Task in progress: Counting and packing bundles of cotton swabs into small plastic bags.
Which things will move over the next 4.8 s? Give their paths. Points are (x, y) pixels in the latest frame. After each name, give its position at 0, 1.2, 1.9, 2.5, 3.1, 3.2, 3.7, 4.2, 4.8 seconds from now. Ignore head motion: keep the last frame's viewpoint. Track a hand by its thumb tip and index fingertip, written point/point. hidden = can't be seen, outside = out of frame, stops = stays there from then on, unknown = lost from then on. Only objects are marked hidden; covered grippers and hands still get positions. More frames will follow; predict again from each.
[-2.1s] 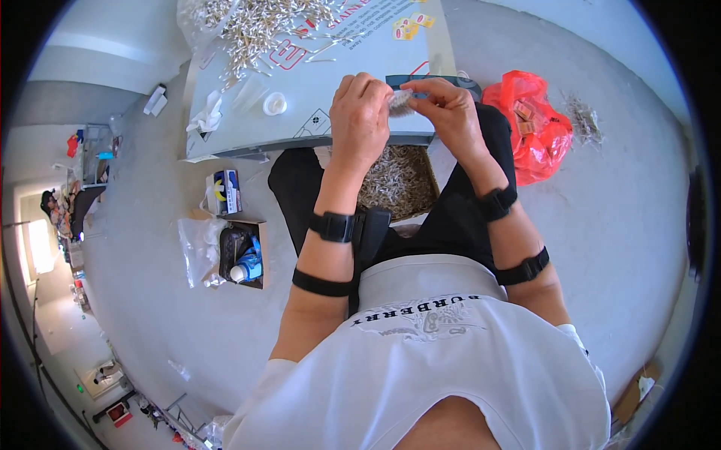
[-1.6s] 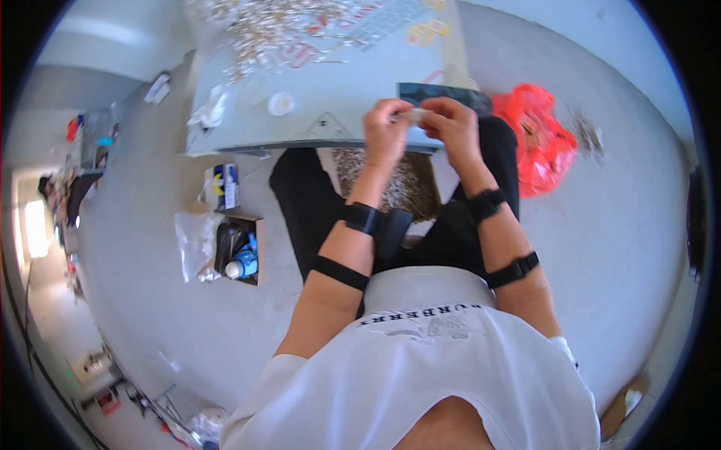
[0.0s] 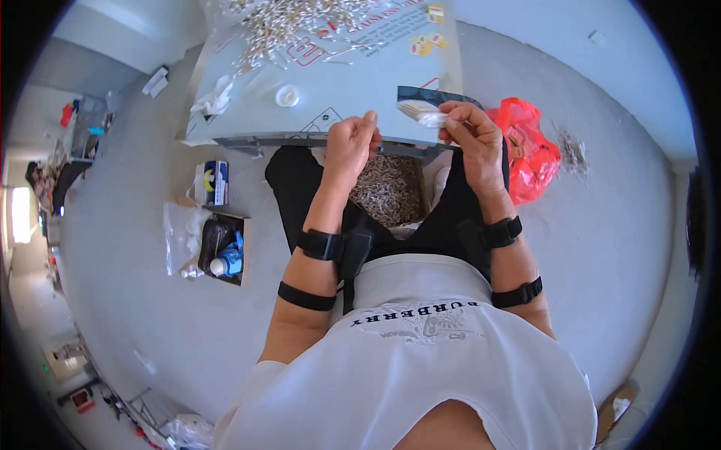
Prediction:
small bag of cotton swabs with yellow label: (425, 114) (432, 153) (430, 160) (438, 155) (438, 147) (436, 146) (416, 126) (427, 134) (428, 139)
left hand: (380, 127)/(376, 132) (445, 168)/(440, 138) (456, 176)/(453, 145) (448, 171)/(444, 140) (440, 163)/(433, 128) (439, 162)/(433, 130) (407, 131)/(397, 118) (422, 148)/(424, 115) (426, 143)/(429, 122)
right hand: (449, 121)/(447, 119) (429, 157)/(427, 135) (426, 161)/(422, 135) (429, 155)/(430, 133) (429, 153)/(430, 131) (428, 152)/(429, 131) (430, 148)/(428, 132) (435, 145)/(442, 130) (432, 148)/(440, 126)

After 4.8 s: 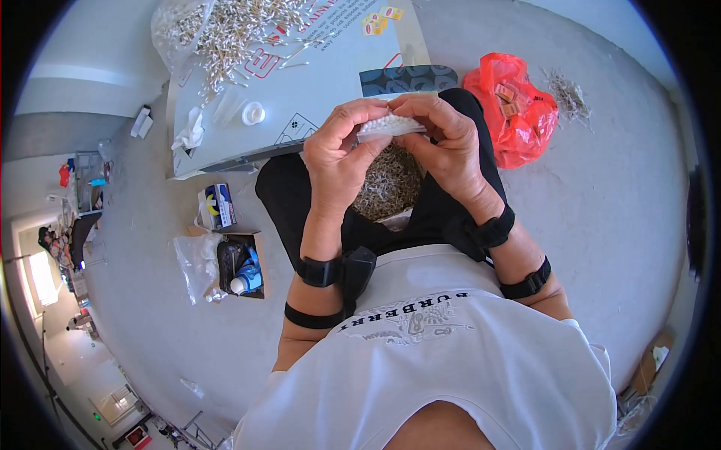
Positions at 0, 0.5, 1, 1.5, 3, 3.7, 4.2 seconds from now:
small bag of cotton swabs with yellow label: (389, 127) (386, 99) (392, 103) (388, 105) stops
left hand: (387, 132)/(383, 110) (376, 98)/(382, 88) (382, 102)/(388, 96) (379, 102)/(388, 97) (373, 101)/(386, 93) (386, 110)/(384, 100) (374, 97)/(373, 91)
right hand: (397, 135)/(398, 110) (395, 99)/(392, 91) (393, 103)/(391, 96) (396, 100)/(393, 98) (402, 98)/(392, 92) (395, 115)/(390, 99) (404, 113)/(400, 112)

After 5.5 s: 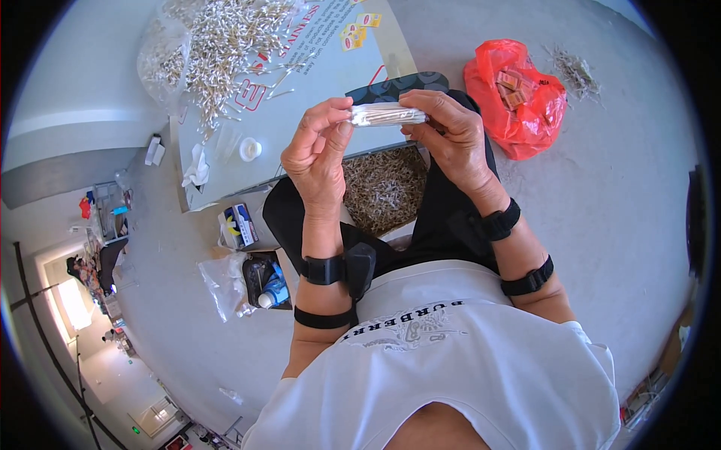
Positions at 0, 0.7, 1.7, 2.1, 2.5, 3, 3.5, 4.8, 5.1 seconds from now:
small bag of cotton swabs with yellow label: (385, 115) (388, 122) (377, 134) (375, 129) (391, 137) (397, 134) (402, 137) (395, 138) (519, 79)
left hand: (351, 123)/(346, 113) (353, 122)/(349, 116) (341, 113)/(341, 119) (367, 122)/(352, 112) (410, 152)/(398, 122) (410, 164)/(418, 151) (415, 163)/(415, 153) (355, 137)/(348, 129) (368, 144)/(368, 142)
right hand: (409, 127)/(405, 101) (409, 130)/(400, 110) (399, 138)/(389, 123) (398, 137)/(391, 118) (405, 134)/(397, 112) (403, 130)/(397, 103) (401, 136)/(395, 107) (405, 137)/(408, 130) (522, 90)/(520, 91)

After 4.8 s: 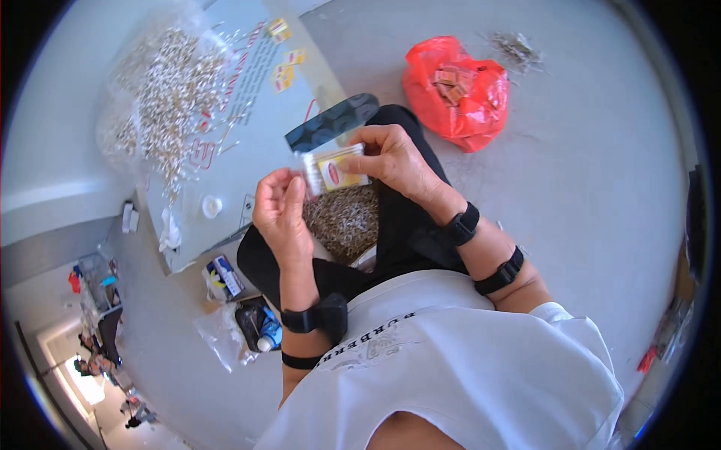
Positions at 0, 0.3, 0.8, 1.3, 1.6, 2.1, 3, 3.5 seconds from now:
small bag of cotton swabs with yellow label: (335, 170) (449, 76) hidden hidden hidden hidden hidden hidden
empty small clear plastic bag: hidden hidden hidden hidden hidden (197, 197) (265, 178) (342, 170)
left hand: (296, 179)/(289, 172) (313, 180)/(313, 178) (293, 188)/(294, 189) (220, 200)/(222, 199) (223, 197)/(224, 196) (210, 198)/(208, 204) (258, 174)/(259, 180) (335, 181)/(334, 183)
right hand: (343, 166)/(346, 158) (454, 85)/(454, 86) (460, 109)/(456, 107) (379, 154)/(373, 153) (370, 164)/(366, 164) (374, 165)/(371, 166) (341, 159)/(338, 164) (348, 157)/(346, 151)

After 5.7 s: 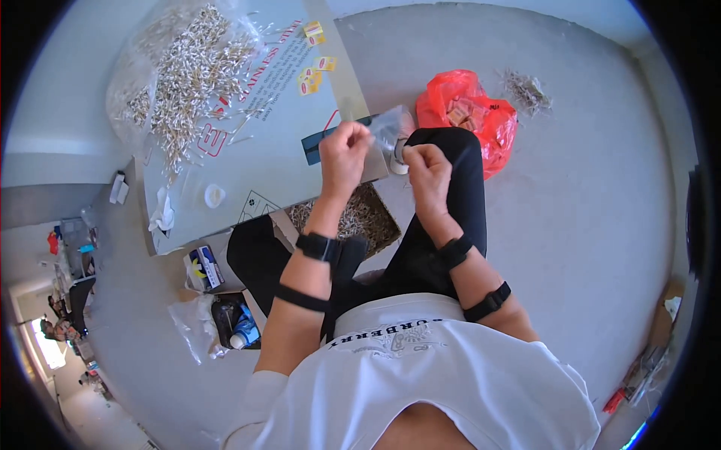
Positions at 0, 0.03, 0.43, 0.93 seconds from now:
empty small clear plastic bag: (390, 129) (386, 124) (406, 113) (408, 118)
left hand: (369, 142)/(367, 142) (369, 134)/(367, 134) (392, 107)/(393, 104) (389, 113)/(394, 112)
right hand: (402, 157)/(403, 161) (412, 147)/(410, 153) (409, 121)/(407, 123) (405, 126)/(407, 130)

